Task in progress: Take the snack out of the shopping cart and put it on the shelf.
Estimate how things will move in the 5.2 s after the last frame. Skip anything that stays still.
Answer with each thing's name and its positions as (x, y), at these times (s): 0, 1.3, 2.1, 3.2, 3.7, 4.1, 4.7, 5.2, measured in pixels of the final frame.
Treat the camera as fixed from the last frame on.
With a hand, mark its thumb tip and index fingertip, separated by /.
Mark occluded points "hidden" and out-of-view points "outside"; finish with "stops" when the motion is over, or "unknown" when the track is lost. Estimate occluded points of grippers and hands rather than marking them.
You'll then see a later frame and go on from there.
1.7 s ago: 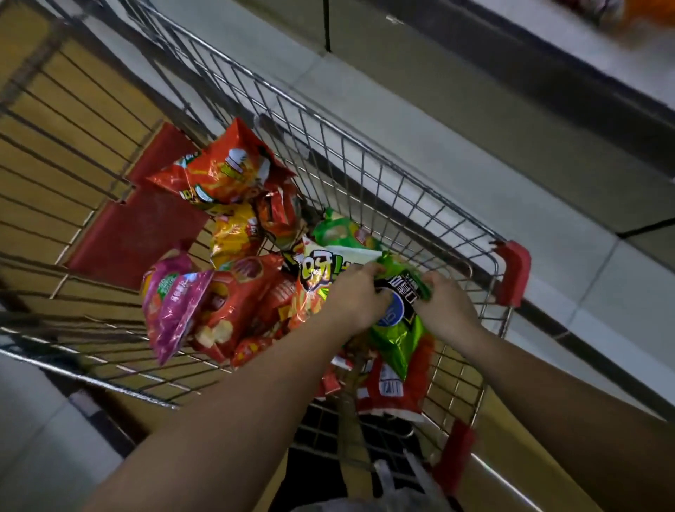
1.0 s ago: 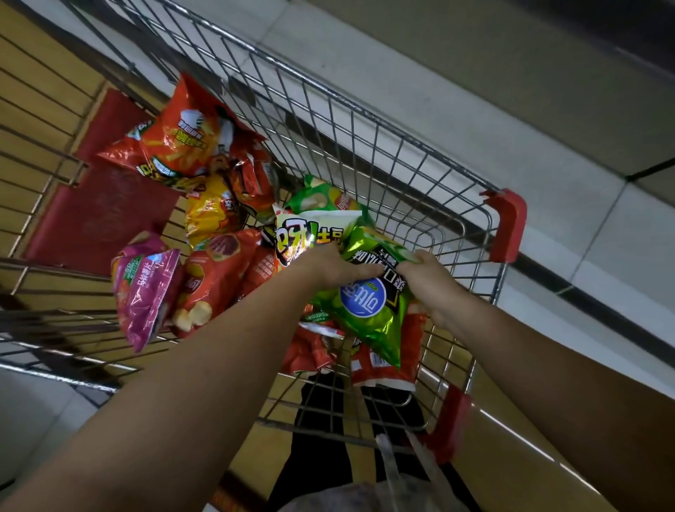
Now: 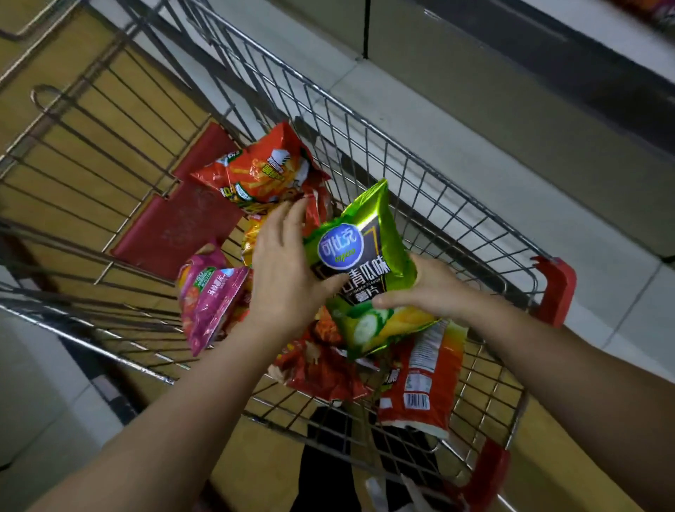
green Copico cucumber chip bag: (364, 269) (288, 287) (186, 205) hidden hidden hidden hidden hidden
white and orange potato stick bag: hidden (365, 301) (334, 217) hidden hidden hidden hidden hidden
left hand: (346, 277)/(304, 198) (310, 281)/(265, 254) (211, 190)/(150, 147) unknown
right hand: (367, 305)/(371, 268) (346, 291)/(366, 288) (295, 213)/(335, 190) unknown

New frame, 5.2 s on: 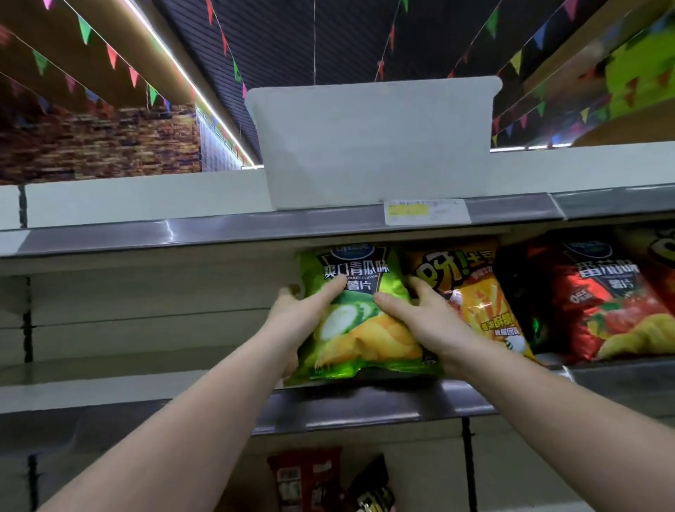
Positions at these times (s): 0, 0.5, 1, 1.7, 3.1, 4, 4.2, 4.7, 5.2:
green Copico cucumber chip bag: (356, 314) (357, 312) (351, 308) (333, 332) stops
left hand: (357, 274)/(316, 287) (359, 337)/(313, 286) (347, 337)/(301, 296) outside unknown
right hand: (373, 292)/(399, 271) (373, 309)/(405, 271) (361, 320)/(370, 260) outside unknown

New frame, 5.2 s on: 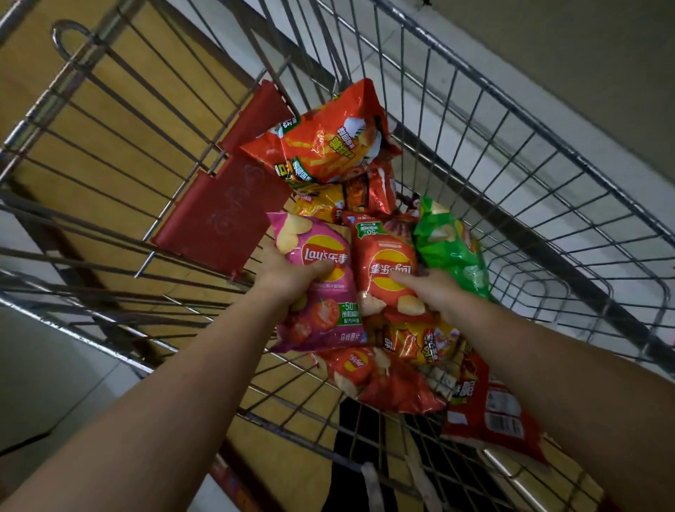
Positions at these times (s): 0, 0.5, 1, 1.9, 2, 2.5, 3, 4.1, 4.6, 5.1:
pink Lay's chip bag: (316, 283) (362, 255) (389, 269) (396, 268) (396, 265) (397, 187) hidden hidden hidden hidden
red Lay's chip bag: (386, 266) (500, 331) (525, 311) (491, 298) (501, 297) hidden hidden hidden hidden hidden
left hand: (335, 259)/(294, 245) (376, 272)/(350, 200) (402, 288)/(376, 217) (412, 282)/(381, 214) (414, 281)/(383, 211) (436, 216)/(371, 95) unknown
right hand: (386, 271)/(404, 275) (467, 321)/(459, 290) (483, 286)/(516, 259) (436, 277)/(454, 292) (446, 279)/(468, 289) (498, 211)/(539, 206) unknown

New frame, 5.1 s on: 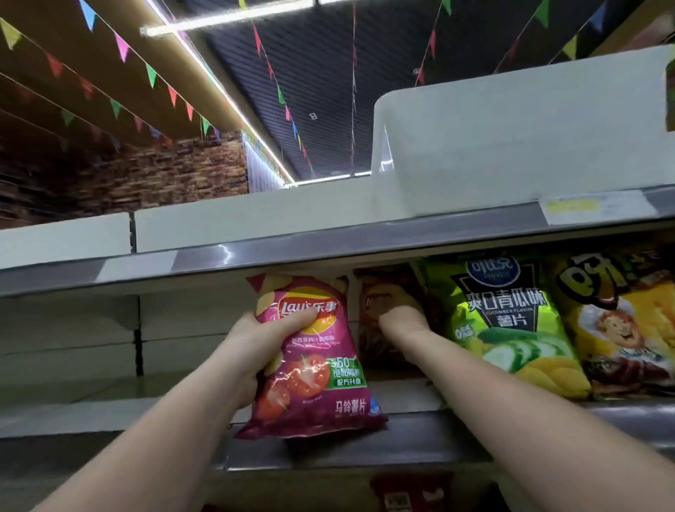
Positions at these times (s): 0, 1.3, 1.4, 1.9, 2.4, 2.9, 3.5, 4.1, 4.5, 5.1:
pink Lay's chip bag: (309, 357) (372, 329) (371, 329) (342, 412) stops
left hand: (325, 313)/(296, 318) (344, 333)/(325, 314) (332, 332)/(320, 312) outside unknown
right hand: (379, 301)/(375, 304) (381, 342)/(398, 326) (375, 339)/(393, 300) outside unknown

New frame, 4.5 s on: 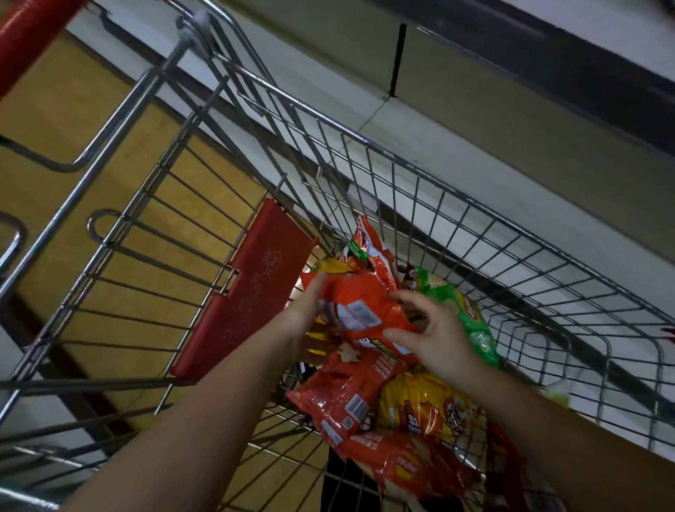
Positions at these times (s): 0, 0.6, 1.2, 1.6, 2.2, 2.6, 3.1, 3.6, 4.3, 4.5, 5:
red Orion tomato potato stick bag: (361, 311) (361, 381) (404, 394) (396, 387) (417, 389) (414, 389) (421, 386) (452, 329) hidden hidden hidden
green Lay's chip bag: (464, 317) (464, 317) (464, 317) (440, 314) (445, 335) (439, 336) (444, 335) (471, 259) hidden hidden hidden
left hand: (325, 274)/(339, 317) (364, 387)/(356, 357) (412, 383)/(381, 344) (387, 368)/(376, 353) (404, 375)/(394, 352) (405, 371)/(395, 354) (408, 366)/(395, 343) (449, 309)/(386, 245) unknown
right hand: (381, 331)/(382, 290) (399, 405)/(399, 357) (443, 344)/(436, 331) (450, 340)/(446, 296) (463, 343)/(472, 298) (451, 350)/(451, 298) (439, 336)/(443, 305) (455, 265)/(468, 226) unknown

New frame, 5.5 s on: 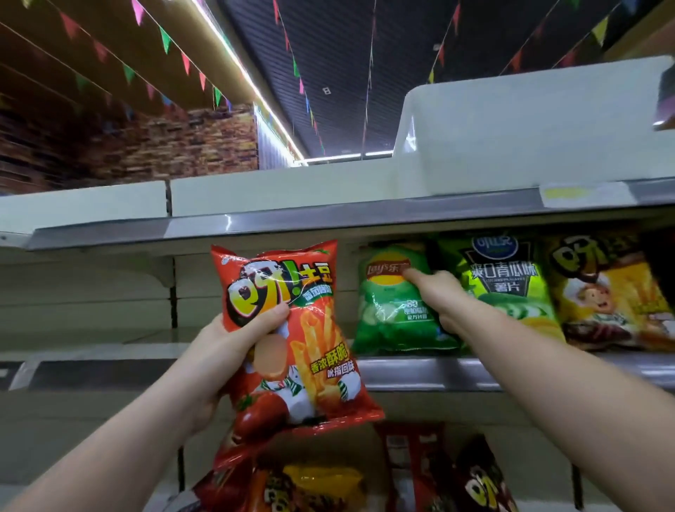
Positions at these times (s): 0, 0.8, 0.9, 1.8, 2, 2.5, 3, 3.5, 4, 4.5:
red Orion tomato potato stick bag: (290, 348) (302, 348) (300, 347) (301, 303) (305, 297) (323, 292) (328, 287) (328, 286) (300, 310) hidden
left hand: (287, 326)/(289, 318) (303, 319)/(299, 316) (302, 319)/(299, 316) (276, 275)/(249, 276) (286, 288)/(267, 280) (289, 296)/(272, 290) (287, 298)/(274, 288) (281, 297)/(277, 287) (260, 355)/(260, 343) outside
right hand: (394, 264)/(409, 282) (409, 275)/(421, 288) (413, 279)/(424, 287) (310, 298)/(323, 299) (309, 294)/(323, 298) (327, 276)/(339, 280) (315, 286)/(344, 256) (316, 304)/(324, 294) (278, 372)/(274, 340) outside

